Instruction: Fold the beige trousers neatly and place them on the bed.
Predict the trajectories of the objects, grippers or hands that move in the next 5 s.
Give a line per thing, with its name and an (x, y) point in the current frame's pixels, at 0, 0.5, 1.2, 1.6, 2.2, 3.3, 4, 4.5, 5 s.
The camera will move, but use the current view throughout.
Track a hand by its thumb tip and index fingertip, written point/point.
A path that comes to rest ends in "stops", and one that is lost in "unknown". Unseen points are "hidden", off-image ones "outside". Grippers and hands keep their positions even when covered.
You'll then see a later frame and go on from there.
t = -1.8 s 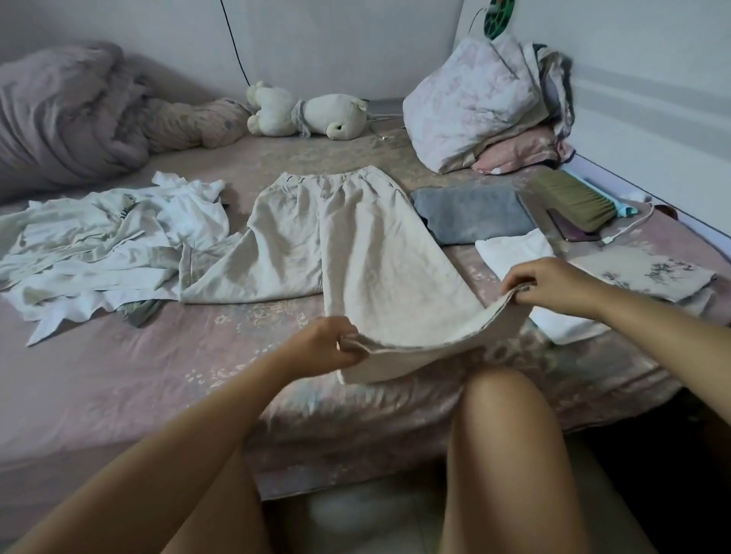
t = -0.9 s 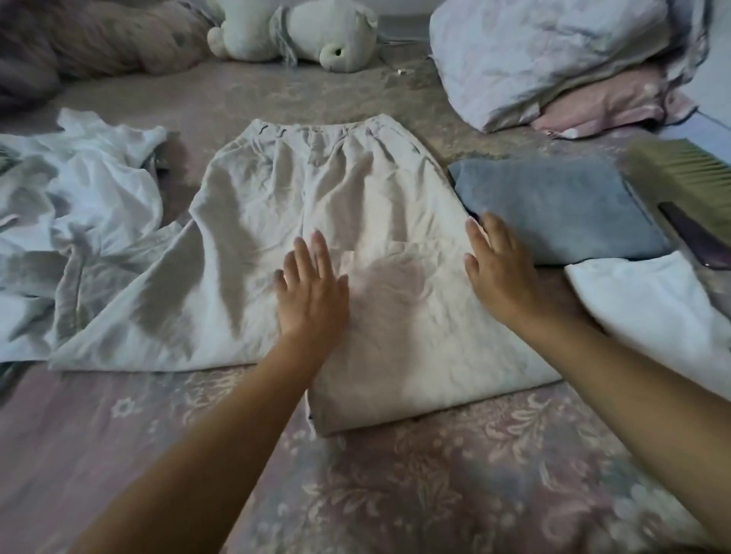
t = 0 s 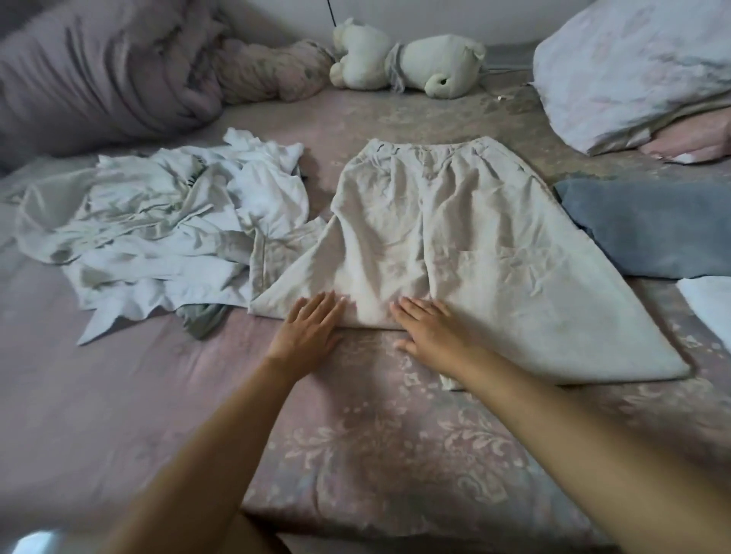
beige trousers: (451, 260) (466, 240) (444, 239) (440, 254) (424, 262) (405, 285) (419, 295) (388, 363) (364, 414)
left hand: (341, 334)/(340, 306) (320, 253)/(338, 238) (297, 267)/(333, 247) (302, 322)/(332, 295) (264, 419)/(275, 387) (239, 367)/(233, 373) (219, 417)/(215, 416) (146, 514)/(126, 497) (75, 532)/(79, 524)
right hand: (398, 349)/(396, 307) (432, 219)/(434, 221) (387, 270)/(379, 267) (404, 296)/(397, 276) (307, 400)/(314, 350) (250, 370)/(269, 369) (399, 387)/(392, 372) (384, 483)/(352, 468) outside

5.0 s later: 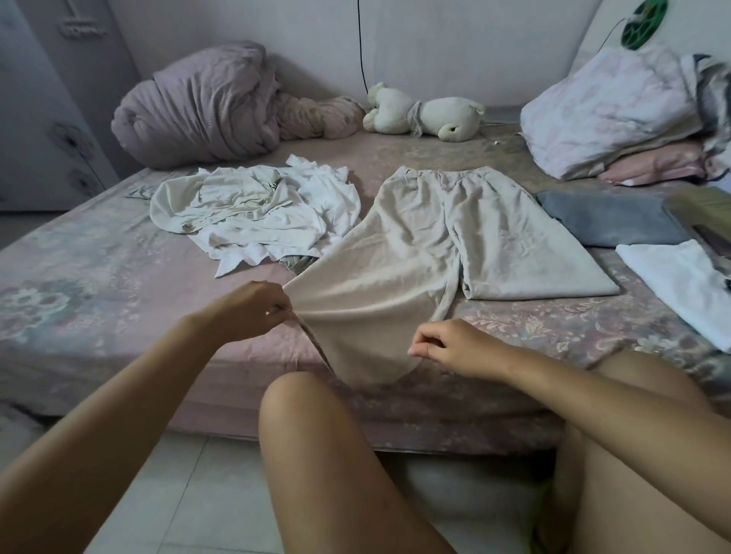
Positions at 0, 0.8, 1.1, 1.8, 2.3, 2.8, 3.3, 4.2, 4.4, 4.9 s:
beige trousers: (445, 242) (435, 245) (434, 245) (424, 250) (446, 228) (456, 234) (454, 225) (457, 228) (457, 228) (461, 215)
left hand: (290, 316)/(289, 316) (288, 273)/(293, 275) (250, 295)/(275, 291) (245, 342)/(258, 324) (314, 225)/(310, 225) (348, 209)/(347, 214) (386, 233)/(381, 215) (349, 265)/(341, 247) (340, 260)/(325, 253) (381, 237)/(381, 232)
right hand: (409, 350)/(413, 355) (384, 337)/(382, 325) (420, 358)/(408, 348) (413, 415)/(403, 387) (454, 249)/(454, 244) (455, 221)/(458, 222) (419, 238)/(427, 221) (401, 270)/(407, 261) (402, 274)/(410, 263) (370, 204)/(379, 213)

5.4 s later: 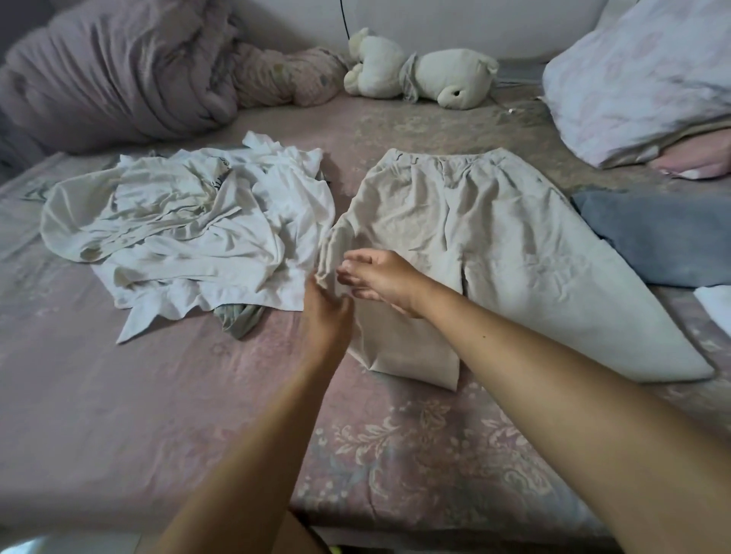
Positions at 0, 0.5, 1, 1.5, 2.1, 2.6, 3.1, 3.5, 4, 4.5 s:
beige trousers: (480, 268) (476, 267) (553, 269) (547, 277) (558, 280) (556, 281) (564, 277) (562, 271) (546, 271) (541, 280)
left hand: (343, 297)/(333, 277) (291, 307)/(293, 302) (490, 174)/(494, 186) (634, 376)/(616, 340) (482, 387)/(493, 353) (464, 395)/(482, 357) (476, 345)/(467, 338) (490, 336)/(476, 340) (498, 282)/(485, 302) (504, 338)/(500, 329)
right hand: (347, 270)/(343, 262) (429, 380)/(434, 376) (518, 313)/(507, 299) (639, 328)/(645, 318) (690, 352)/(682, 347) (686, 356)/(680, 352) (548, 386)/(542, 345) (567, 285)/(557, 295) (580, 239)/(575, 255) (584, 257)/(579, 249)

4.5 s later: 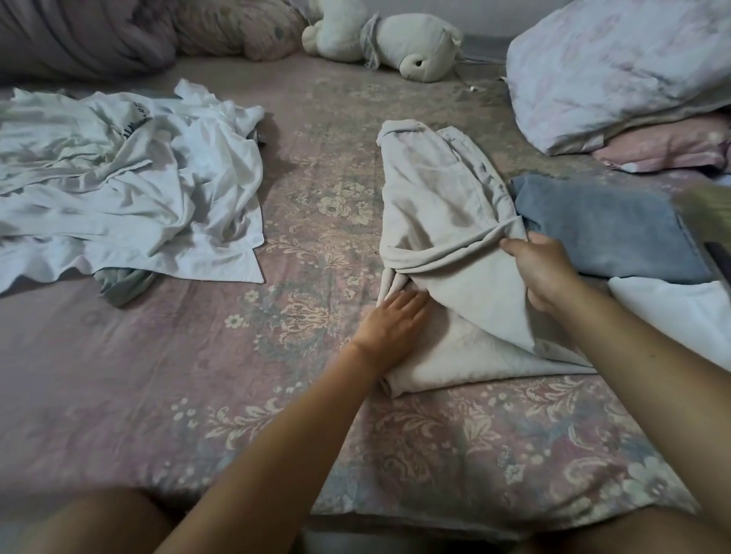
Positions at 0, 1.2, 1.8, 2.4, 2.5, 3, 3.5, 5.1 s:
beige trousers: (457, 260) (463, 261) (465, 264) (462, 265) (462, 263) (450, 274) (446, 296) (430, 239)
left hand: (415, 319)/(416, 310) (417, 377)/(407, 351) (414, 387)/(407, 366) (402, 372)/(408, 366) (398, 373)/(402, 368) (351, 386)/(362, 381) (348, 421)/(360, 404) (463, 181)/(444, 158)
right hand: (499, 239)/(496, 230) (479, 369)/(465, 344) (574, 373)/(551, 354) (546, 359)/(551, 359) (568, 358)/(571, 359) (572, 397)/(548, 388) (543, 437)/(522, 425) (490, 270)/(501, 281)

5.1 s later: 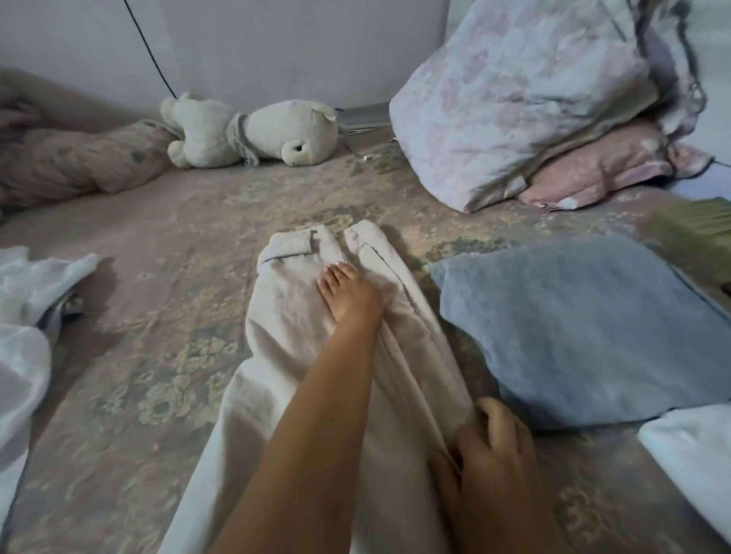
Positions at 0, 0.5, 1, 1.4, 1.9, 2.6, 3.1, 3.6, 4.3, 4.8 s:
beige trousers: (331, 406) (337, 397) (369, 415) (365, 429) (357, 464) outside outside (205, 538) hidden hidden
right hand: (433, 460)/(459, 473) (463, 463)/(476, 480) (479, 427)/(491, 444) (500, 432)/(502, 433) outside/(441, 508) outside outside unknown

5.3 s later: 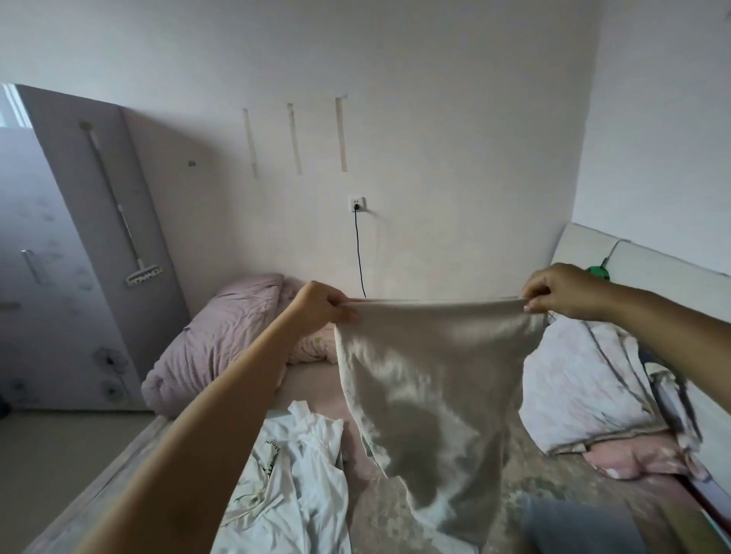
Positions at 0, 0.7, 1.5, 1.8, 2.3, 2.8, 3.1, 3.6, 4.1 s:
beige trousers: (440, 406) (434, 422) (420, 354) (433, 465) outside outside outside outside outside
left hand: (352, 315)/(349, 310) (355, 317)/(351, 313) (366, 320)/(359, 314) (374, 480)/(370, 474) outside outside outside outside outside
right hand: (528, 308)/(526, 304) (507, 306)/(508, 303) (490, 309)/(487, 307) (505, 478)/(501, 473) outside outside outside outside outside

